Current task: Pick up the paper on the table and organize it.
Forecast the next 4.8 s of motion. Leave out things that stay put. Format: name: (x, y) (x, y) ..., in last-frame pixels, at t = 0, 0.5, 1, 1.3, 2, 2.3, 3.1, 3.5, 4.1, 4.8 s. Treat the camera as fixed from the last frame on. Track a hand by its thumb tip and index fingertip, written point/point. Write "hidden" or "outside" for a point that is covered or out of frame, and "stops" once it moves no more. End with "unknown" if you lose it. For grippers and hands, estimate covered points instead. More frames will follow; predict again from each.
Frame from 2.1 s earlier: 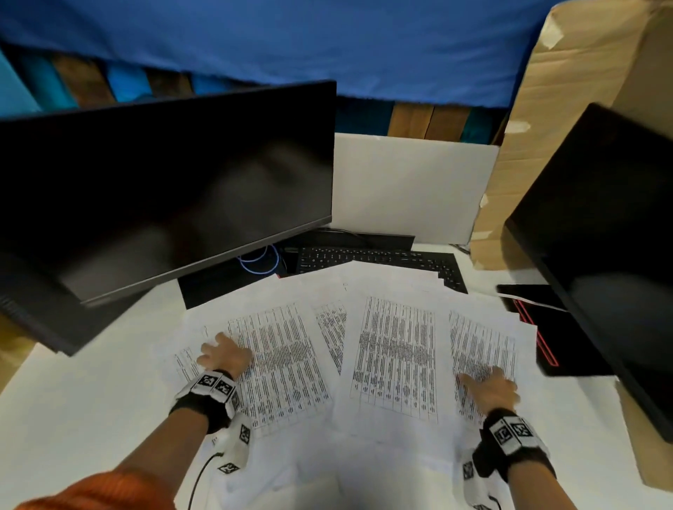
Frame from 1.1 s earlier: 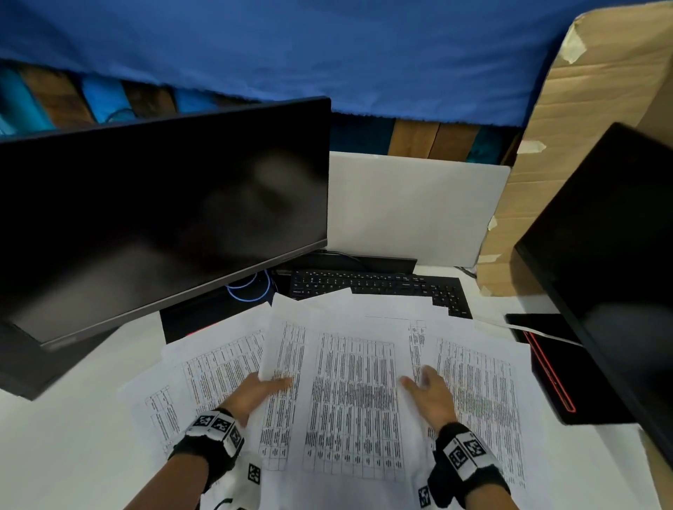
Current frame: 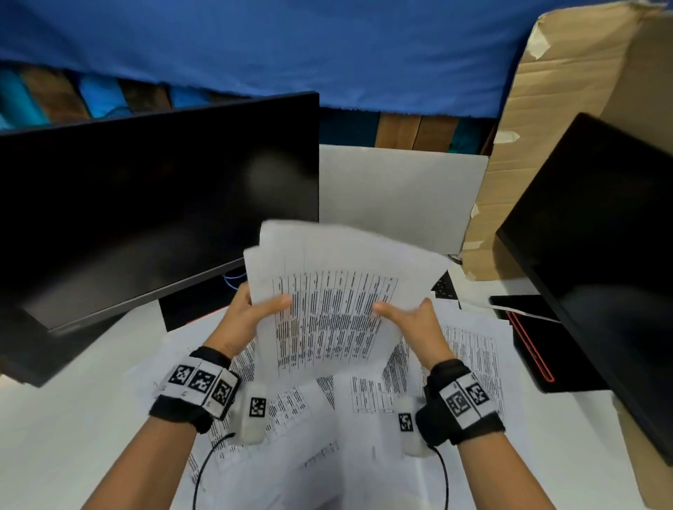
stack of printed papers: (334, 310) (309, 304) (309, 311) (308, 316) (305, 316) (313, 300) (349, 316) (335, 311) (351, 301) (358, 308)
bunch of printed sheets: (475, 363) (475, 363) (454, 386) (462, 366) (528, 246) (440, 257) hidden hidden hidden hidden
bunch of printed sheets: (263, 405) (263, 405) (263, 405) (263, 405) (263, 405) (263, 405) (263, 405) (263, 405) (242, 412) (255, 406)
left hand: (296, 304)/(299, 279) (280, 319)/(275, 309) (280, 327)/(280, 329) (280, 330)/(280, 331) (278, 325)/(279, 324) (302, 301)/(306, 291) (315, 314)/(312, 283) (299, 325)/(303, 310) (196, 409)/(174, 423) (232, 389)/(226, 392)
right hand: (374, 302)/(391, 300) (470, 387)/(523, 398) (506, 405)/(511, 391) (510, 375)/(511, 378) (604, 266)/(588, 274) (501, 277)/(495, 285) (389, 303)/(390, 289) (361, 320)/(381, 314) (376, 328)/(377, 329) (384, 338)/(391, 334)

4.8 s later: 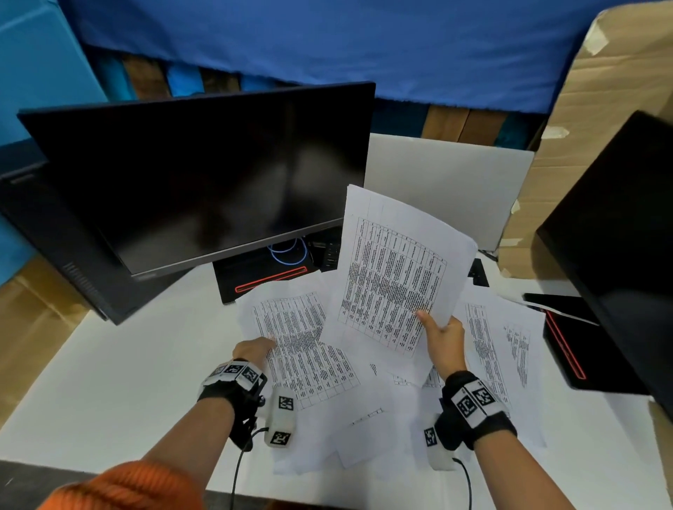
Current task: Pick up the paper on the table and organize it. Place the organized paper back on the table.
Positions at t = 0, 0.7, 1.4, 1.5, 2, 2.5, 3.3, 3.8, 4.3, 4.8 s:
stack of printed papers: (393, 286) (408, 283) (418, 286) (417, 284) (451, 206) (371, 221) (376, 264) (376, 277) (378, 283) (373, 280)
bunch of printed sheets: (303, 347) (297, 301) (287, 178) (276, 132) (361, 186) hidden hidden hidden hidden hidden
left hand: (275, 345)/(268, 348) (261, 293)/(261, 311) (222, 199)/(227, 223) (209, 165)/(220, 167) (301, 212)/(304, 208) (336, 229)/(331, 204) (339, 237)/(338, 210) (342, 234)/(345, 219) (347, 274)/(346, 251) (345, 259)/(346, 237)
right hand: (418, 311)/(424, 310) (438, 304)/(443, 300) (449, 299)/(454, 298) (449, 293)/(454, 294) (428, 249)/(420, 248) (420, 264)/(421, 247) (415, 251)/(424, 232) (419, 260)/(423, 244) (404, 287)/(418, 274) (409, 278)/(415, 267)

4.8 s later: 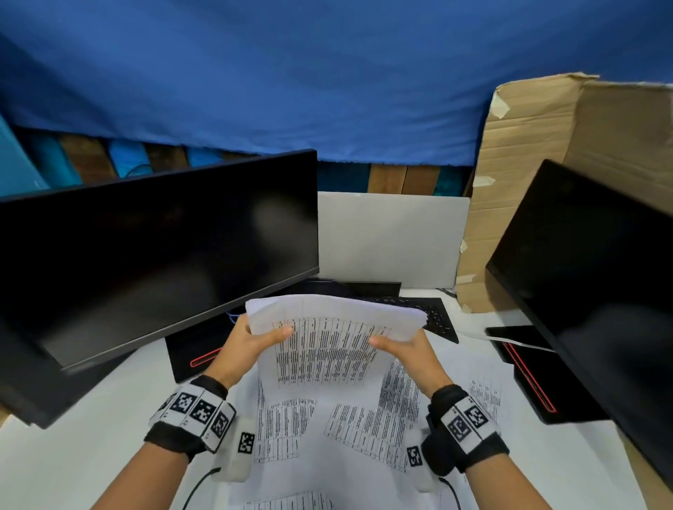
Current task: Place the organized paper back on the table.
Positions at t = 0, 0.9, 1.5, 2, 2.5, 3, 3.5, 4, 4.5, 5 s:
stack of printed papers: (329, 347) (315, 334) (313, 334) (313, 336) (309, 340) (306, 340) (312, 334) (350, 333) (356, 328) (354, 355)
bunch of printed sheets: hidden (460, 426) (433, 404) (432, 402) (452, 342) (461, 328) (495, 236) hidden hidden hidden
left hand: (296, 333)/(298, 305) (286, 341)/(285, 328) (280, 343)/(279, 324) (282, 345)/(282, 327) (277, 345)/(280, 328) (275, 344)/(277, 327) (284, 329)/(286, 316) (283, 315)/(280, 335) (310, 348)/(303, 311) (315, 358)/(309, 318)
right hand: (367, 338)/(372, 326) (467, 423)/(526, 432) (433, 428)/(451, 421) (440, 415)/(465, 419) (480, 343)/(488, 341) (510, 308)/(517, 305) (562, 243)/(568, 240) (403, 326)/(408, 318) (393, 337)/(398, 318) (391, 339)/(408, 316)

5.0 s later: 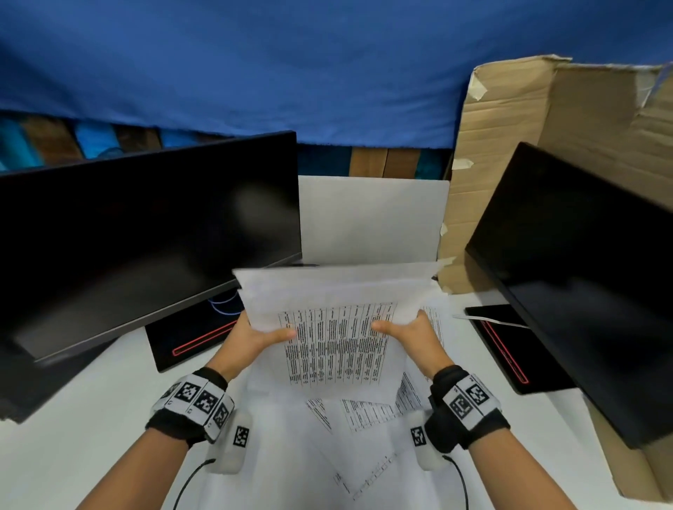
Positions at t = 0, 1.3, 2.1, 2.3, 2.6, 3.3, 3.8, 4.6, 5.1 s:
stack of printed papers: (336, 334) (323, 336) (326, 336) (323, 323) (322, 337) (268, 334) (266, 335) (245, 338) (255, 338)
bunch of printed sheets: (376, 410) (376, 410) (376, 410) (376, 410) (376, 410) (376, 410) (363, 339) (339, 367) (380, 345)
left hand: (297, 337)/(292, 300) (295, 310)/(298, 305) (289, 320)/(290, 286) (292, 311)/(288, 283) (289, 334)/(287, 305) (236, 344)/(235, 328) (237, 346)/(234, 330) (216, 349)/(212, 334) (225, 349)/(222, 334)
right hand: (372, 318)/(389, 296) (333, 287)/(351, 233) (356, 317)/(361, 295) (356, 306)/(363, 286) (347, 328)/(365, 310) (430, 371)/(472, 367) (403, 392)/(445, 365) (385, 395)/(394, 386) (440, 362)/(450, 362)

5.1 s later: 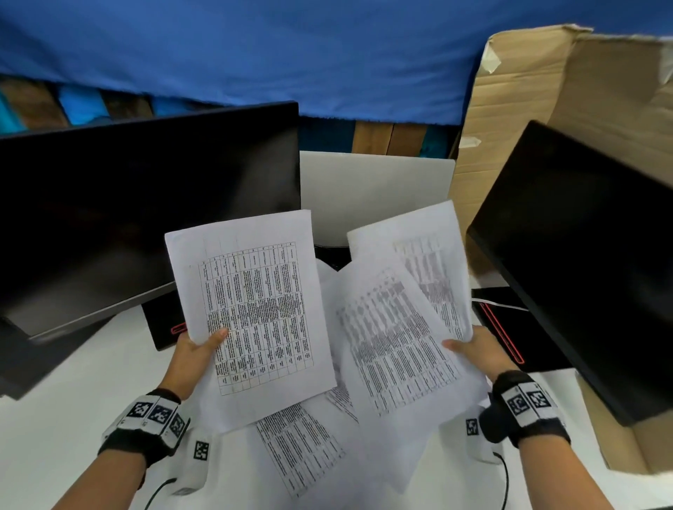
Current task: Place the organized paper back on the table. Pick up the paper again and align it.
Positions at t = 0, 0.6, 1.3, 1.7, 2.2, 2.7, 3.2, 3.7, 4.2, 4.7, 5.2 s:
stack of printed papers: (256, 318) (269, 314) (316, 290) (325, 290) (328, 310) (325, 320) (329, 313) (229, 312) (215, 330) (207, 330) (197, 323)
bunch of printed sheets: (405, 326) (480, 208) hidden hidden hidden hidden hidden hidden hidden hidden hidden
bunch of printed sheets: hidden (386, 405) (386, 405) (386, 405) (386, 405) (386, 405) (386, 405) (386, 405) (359, 395) (327, 403) (330, 387)
left hand: (226, 328)/(222, 313) (239, 323)/(235, 310) (271, 292)/(271, 277) (290, 298)/(284, 275) (295, 296)/(289, 265) (292, 300)/(292, 269) (295, 323)/(288, 297) (192, 326)/(193, 310) (180, 344)/(184, 336) (173, 342)/(173, 335) (164, 338)/(163, 331)
right hand: (441, 342)/(450, 342) (501, 263)/(506, 258) (364, 328)/(373, 305) (362, 301)/(367, 276) (356, 303)/(364, 279) (357, 310)/(361, 288) (360, 310)/(366, 292) (407, 333)/(421, 317) (379, 387)/(409, 347) (338, 403)/(362, 382) (367, 373)/(365, 364)

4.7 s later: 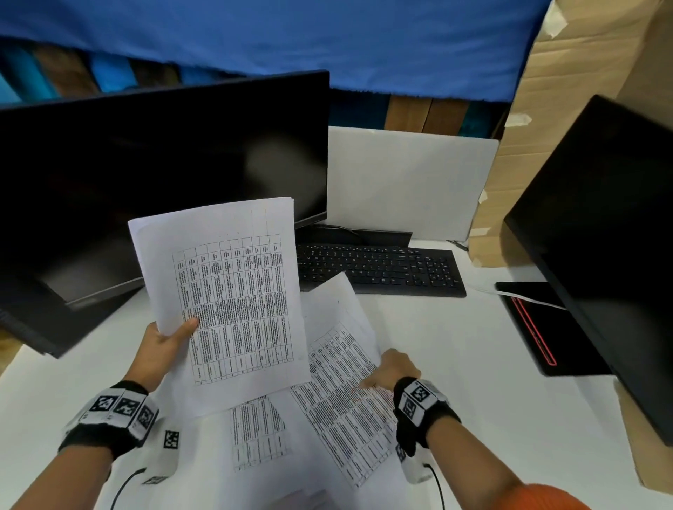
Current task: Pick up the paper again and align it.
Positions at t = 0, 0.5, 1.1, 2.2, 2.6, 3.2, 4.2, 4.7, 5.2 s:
stack of printed papers: (229, 307) (220, 300) (245, 293) (342, 281) (342, 299) (346, 292) (355, 293) (358, 290) (414, 282)
bunch of printed sheets: (345, 400) (351, 386) (417, 297) hidden hidden hidden hidden hidden hidden
bunch of printed sheets: (261, 431) (261, 431) (261, 431) (261, 431) (261, 431) (261, 431) (261, 431) (261, 431) (288, 390)
left hand: (196, 317)/(196, 310) (187, 313)/(187, 306) (214, 301)/(215, 294) (308, 263)/(297, 231) (308, 263)/(306, 238) (281, 210)/(297, 212) (315, 255)/(321, 244) (332, 275)/(329, 253) (262, 381)/(198, 374)
right hand: (355, 389)/(381, 370) (386, 362)/(385, 352) (433, 295)/(441, 283) (375, 272)/(386, 250) (380, 271)/(385, 254) (424, 228)/(391, 242) (390, 272)/(395, 255) (390, 288)/(395, 271) (436, 289)/(454, 282)

